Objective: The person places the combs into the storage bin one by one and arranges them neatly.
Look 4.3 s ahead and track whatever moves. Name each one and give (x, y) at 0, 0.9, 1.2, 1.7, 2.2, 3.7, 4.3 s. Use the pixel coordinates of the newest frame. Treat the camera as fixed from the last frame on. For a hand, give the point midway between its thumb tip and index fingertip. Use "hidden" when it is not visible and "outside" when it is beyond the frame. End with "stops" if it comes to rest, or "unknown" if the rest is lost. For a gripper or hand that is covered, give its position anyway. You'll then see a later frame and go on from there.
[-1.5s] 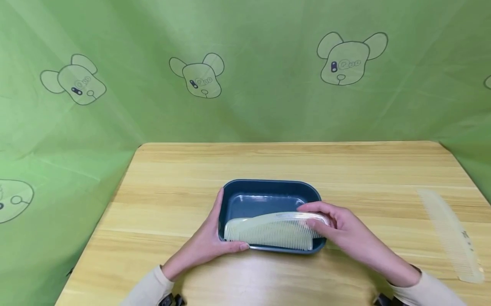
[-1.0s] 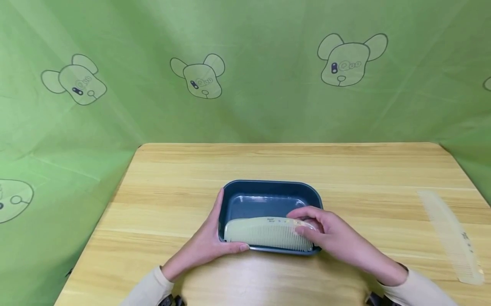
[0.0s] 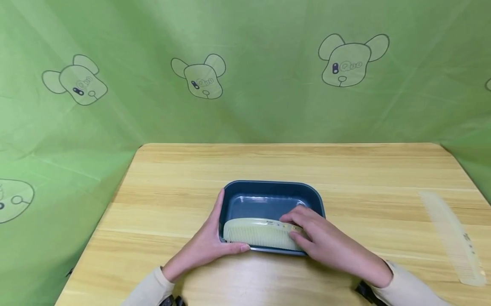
right hand: (294, 225) (296, 220) (306, 214) (329, 210) (354, 212) (425, 214) (447, 218)

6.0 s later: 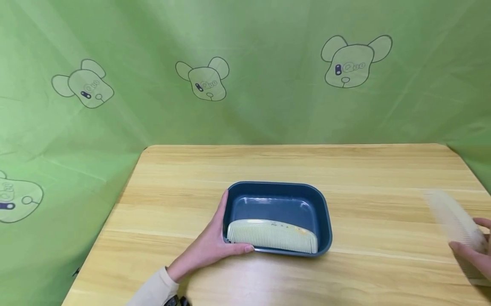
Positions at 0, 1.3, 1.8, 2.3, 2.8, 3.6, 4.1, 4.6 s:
cream plastic comb: (462, 229) (433, 207) (409, 205) (389, 203) (365, 201) (330, 212) (307, 223) (292, 231)
right hand: (470, 223) (447, 206) (420, 204) (402, 202) (383, 198) (350, 207) (331, 215) (311, 222)

